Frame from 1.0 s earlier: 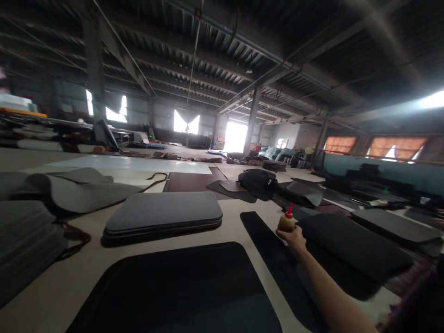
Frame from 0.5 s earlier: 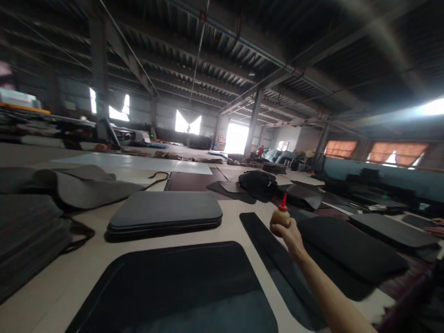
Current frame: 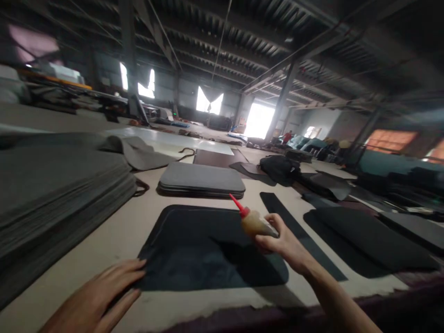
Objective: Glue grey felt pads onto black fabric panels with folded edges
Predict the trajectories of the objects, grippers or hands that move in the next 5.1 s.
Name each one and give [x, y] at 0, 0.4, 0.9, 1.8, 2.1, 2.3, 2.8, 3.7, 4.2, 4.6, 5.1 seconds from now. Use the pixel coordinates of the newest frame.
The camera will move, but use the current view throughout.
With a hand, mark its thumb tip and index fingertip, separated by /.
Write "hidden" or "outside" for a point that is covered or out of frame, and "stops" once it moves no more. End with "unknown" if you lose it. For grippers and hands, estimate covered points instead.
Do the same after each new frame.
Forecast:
glue bottle with red nozzle: [257, 226] [250, 242] [234, 243] [192, 256] [185, 257] [181, 258] [176, 259] [178, 257] [174, 257] stops
right hand: [257, 237]/[261, 225] [251, 249]/[257, 230] [240, 236]/[240, 233] [192, 266]/[200, 241] [187, 265]/[192, 242] [186, 265]/[189, 244] [187, 267]/[180, 247] [192, 263]/[181, 246] [185, 262]/[175, 245] [186, 262]/[177, 245] [181, 254]/[179, 247]

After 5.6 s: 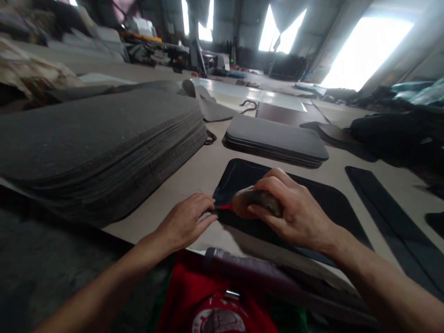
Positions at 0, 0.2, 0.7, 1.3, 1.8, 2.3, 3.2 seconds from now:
glue bottle with red nozzle: [253, 203] [250, 204] [259, 205] [283, 212] [345, 235] [443, 275] outside
right hand: [254, 206]/[255, 199] [252, 207]/[251, 199] [262, 207]/[262, 201] [287, 214]/[286, 208] [353, 237]/[352, 231] outside [443, 277]/outside

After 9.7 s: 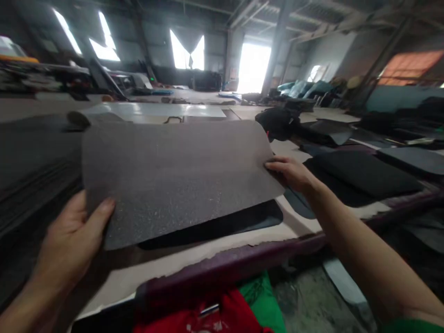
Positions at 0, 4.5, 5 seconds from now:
speckled grey felt pad: [182, 178] [219, 206] [207, 206]
left hand: [113, 203]/[112, 187] [142, 219]/[147, 216] [185, 203]/[177, 187]
right hand: [264, 167]/[262, 166] [273, 196]/[276, 192] [235, 199]/[239, 184]

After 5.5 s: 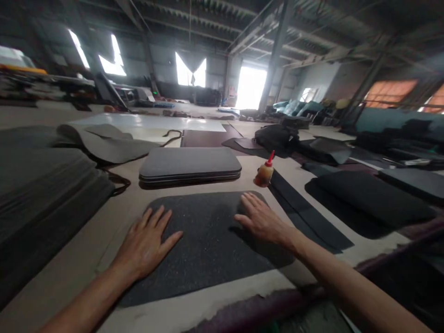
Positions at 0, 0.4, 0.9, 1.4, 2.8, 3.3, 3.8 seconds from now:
black fabric panel with folded edge: hidden hidden hidden hidden hidden [216, 241] [198, 107]
speckled grey felt pad: [205, 240] [205, 240] [205, 240] [205, 240] [213, 264] [216, 224] [196, 86]
right hand: [233, 220]/[240, 200] [227, 218]/[234, 198] [241, 201]/[255, 190] [256, 224]/[266, 207] [271, 300]/[251, 271] [292, 219]/[275, 211] [250, 98]/[245, 92]

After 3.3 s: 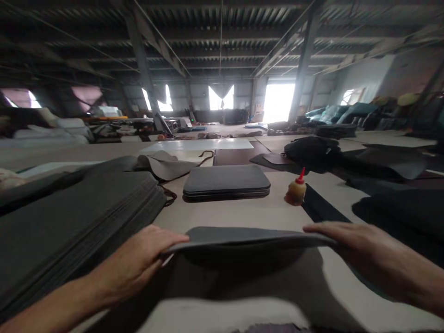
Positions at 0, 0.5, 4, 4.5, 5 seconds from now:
black fabric panel with folded edge: [246, 252] [230, 137] hidden hidden hidden
speckled grey felt pad: [246, 237] [229, 122] [224, 177] stops
plain black fabric panel: [409, 211] hidden outside outside [300, 270]
left hand: [171, 254]/[188, 244] [182, 136]/[185, 131] unknown
right hand: [326, 241]/[307, 231] [274, 124]/[269, 119] [435, 227]/[441, 225] outside [240, 328]/[243, 323]

